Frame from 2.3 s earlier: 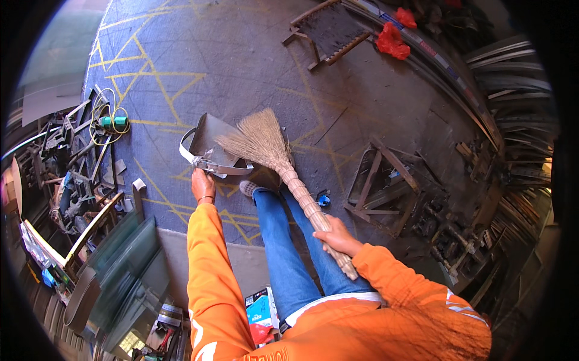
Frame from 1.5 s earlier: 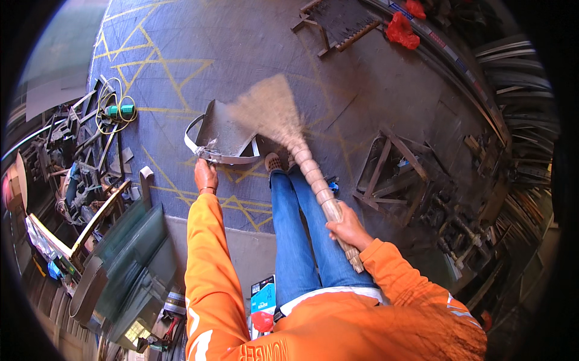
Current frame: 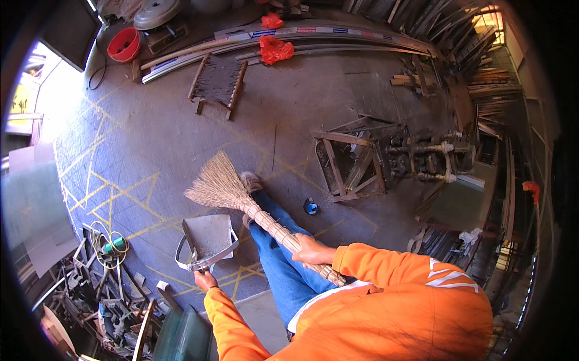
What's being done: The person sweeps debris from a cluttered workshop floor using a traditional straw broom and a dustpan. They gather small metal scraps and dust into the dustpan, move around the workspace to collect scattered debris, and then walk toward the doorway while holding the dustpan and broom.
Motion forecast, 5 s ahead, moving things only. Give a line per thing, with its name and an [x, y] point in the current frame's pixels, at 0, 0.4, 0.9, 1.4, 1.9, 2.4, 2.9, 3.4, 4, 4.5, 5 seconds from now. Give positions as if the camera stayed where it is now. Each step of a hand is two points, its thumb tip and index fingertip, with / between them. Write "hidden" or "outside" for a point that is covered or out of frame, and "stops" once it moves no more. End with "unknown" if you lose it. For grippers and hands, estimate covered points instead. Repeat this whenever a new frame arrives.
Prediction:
straw broom: [252, 208] [254, 187] [238, 162] [184, 123] [181, 141] [156, 79] [142, 72] [135, 87] [126, 103] [113, 94] [92, 59]
metal dustpan with strap handle: [208, 239] [202, 226] [185, 210] [165, 181] [152, 179] [142, 163] [133, 153] [128, 148] [112, 152] [109, 151] [98, 157]
left hand: [206, 267]/[199, 265] [197, 258]/[191, 256] [180, 242]/[174, 241] [162, 210]/[158, 210] [156, 196]/[155, 197] [147, 183]/[143, 186] [137, 170]/[133, 175] [131, 165]/[127, 170] [120, 160]/[116, 165] [116, 162]/[114, 167] [102, 178]/[100, 185]
right hand: [293, 256]/[295, 245] [292, 243]/[294, 234] [285, 207]/[285, 203] [223, 156]/[223, 148] [224, 152]/[226, 142] [186, 101]/[190, 92] [176, 78]/[180, 70] [170, 69]/[172, 69] [154, 84]/[159, 83] [137, 85]/[141, 82] [118, 32]/[125, 33]

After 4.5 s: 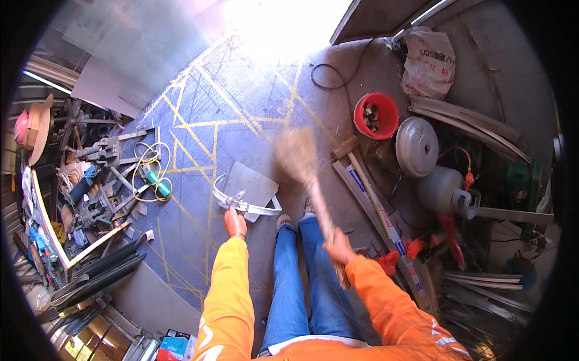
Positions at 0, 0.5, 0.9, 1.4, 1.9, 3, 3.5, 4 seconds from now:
straw broom: [312, 184] [355, 184] [369, 168] [375, 129] [405, 152] [436, 163] [448, 95] [433, 57]
metal dustpan with strap handle: [247, 190] [236, 206] [224, 223] [210, 200] [249, 149] [346, 91] [276, 58] [244, 59]
left hand: [240, 213]/[234, 211] [219, 236]/[211, 234] [206, 253]/[194, 249] [188, 218]/[178, 214] [210, 180]/[201, 175] [301, 86]/[287, 82] [242, 66]/[232, 63] [202, 68]/[191, 64]
right hand: [324, 244]/[329, 234] [382, 259]/[381, 255] [390, 227]/[388, 235] [392, 193]/[388, 207] [418, 190]/[409, 204] [446, 205]/[438, 218] [458, 138]/[448, 147] [414, 63]/[413, 68]

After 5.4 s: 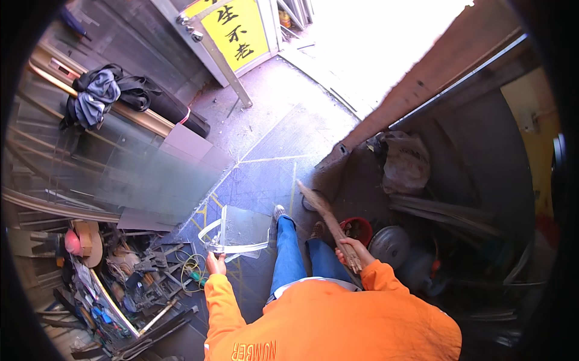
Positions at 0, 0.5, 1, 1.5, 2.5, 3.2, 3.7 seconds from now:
straw broom: [327, 217] [292, 128] [338, 123] [333, 117] [357, 63] [410, 21] [419, 44]
metal dustpan with strap handle: [241, 231] [232, 203] [240, 153] [251, 103] [262, 59] [311, 29] [334, 10]
left hand: [224, 256]/[216, 255] [220, 224]/[213, 224] [222, 169]/[215, 166] [227, 116]/[221, 113] [244, 56]/[240, 53] [295, 24]/[290, 23] [318, 6]/[314, 4]
right hand: [342, 240]/[338, 250] [289, 150]/[291, 155] [315, 151]/[327, 158] [318, 126]/[320, 133] [353, 74]/[347, 79] [408, 31]/[400, 34] [417, 49]/[414, 50]

